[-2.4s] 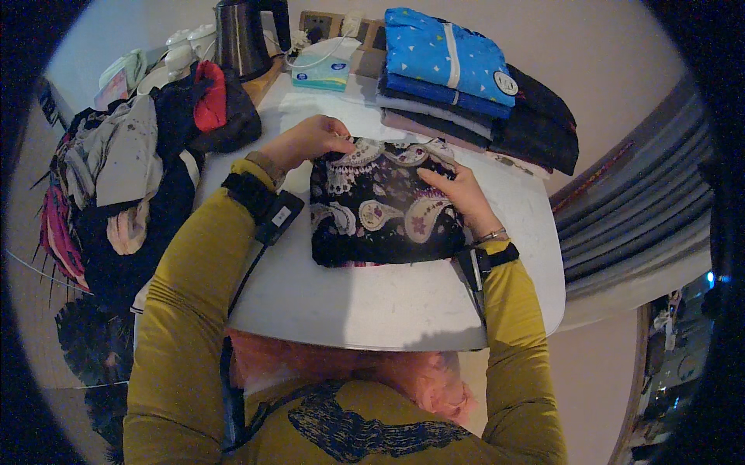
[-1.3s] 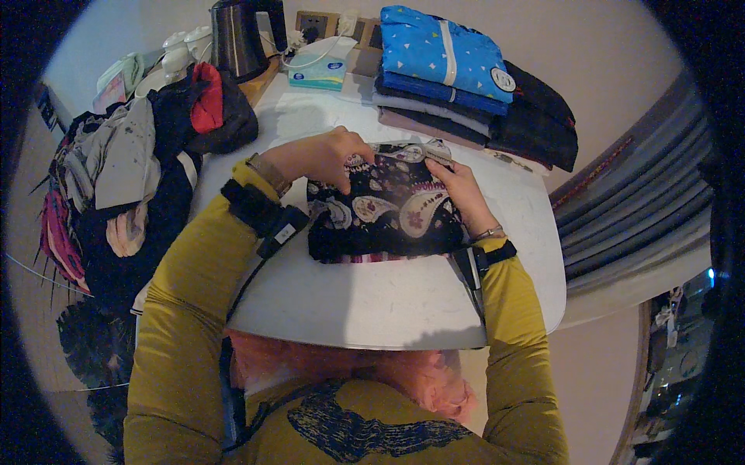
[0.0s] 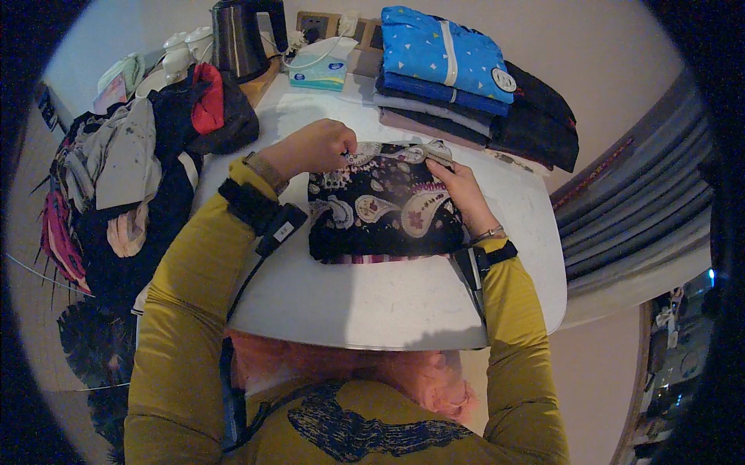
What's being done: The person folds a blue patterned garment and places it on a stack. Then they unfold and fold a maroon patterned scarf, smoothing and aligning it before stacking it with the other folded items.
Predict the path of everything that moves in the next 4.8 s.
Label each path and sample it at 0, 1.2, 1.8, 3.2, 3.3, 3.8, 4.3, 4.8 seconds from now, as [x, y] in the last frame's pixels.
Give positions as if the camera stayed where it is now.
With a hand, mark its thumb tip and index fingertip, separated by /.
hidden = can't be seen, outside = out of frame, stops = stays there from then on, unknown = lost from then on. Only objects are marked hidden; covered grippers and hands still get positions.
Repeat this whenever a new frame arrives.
left hand: [343, 166]/[349, 152] [344, 154]/[340, 146] [333, 143]/[333, 140] [329, 149]/[336, 146] [330, 150]/[337, 145] [336, 158]/[338, 148] [333, 155]/[340, 147] [338, 151]/[340, 148]

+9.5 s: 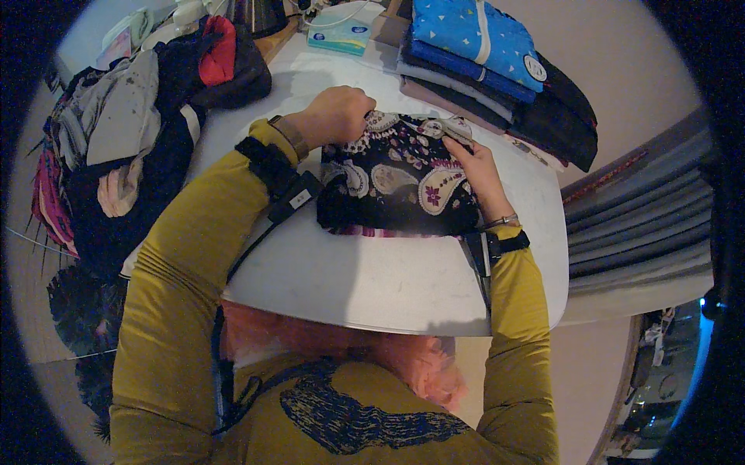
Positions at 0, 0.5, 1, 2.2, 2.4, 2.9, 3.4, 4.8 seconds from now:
dark paisley patterned scarf: [398, 176] [398, 177] [398, 176] [400, 177] [399, 170] [421, 168] [480, 40] [478, 24]
left hand: [360, 119]/[362, 113] [368, 123]/[361, 113] [367, 133]/[360, 116] [377, 191]/[402, 149] [365, 169]/[383, 128] [358, 163]/[381, 121] [330, 140]/[350, 117] [344, 112]/[350, 83]
right hand: [445, 141]/[442, 138] [443, 141]/[440, 138] [443, 141]/[439, 138] [446, 140]/[442, 139] [450, 140]/[448, 137] [465, 137]/[470, 121] outside [509, 31]/[531, 28]

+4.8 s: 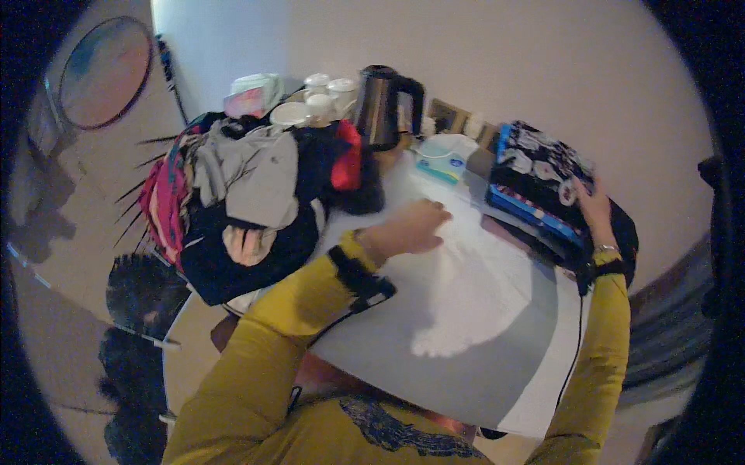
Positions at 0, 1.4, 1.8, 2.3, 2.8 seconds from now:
dark paisley patterned scarf: [545, 169] [544, 159] [544, 158] [544, 167] [565, 176]
left hand: [433, 244]/[441, 219] [406, 255]/[410, 246] [408, 253]/[413, 244] [408, 257]/[414, 245] [420, 265]/[425, 254]
right hand: [568, 177]/[587, 169] [539, 157]/[550, 140] [543, 160]/[553, 150] [543, 159]/[542, 155] [553, 167]/[553, 152]

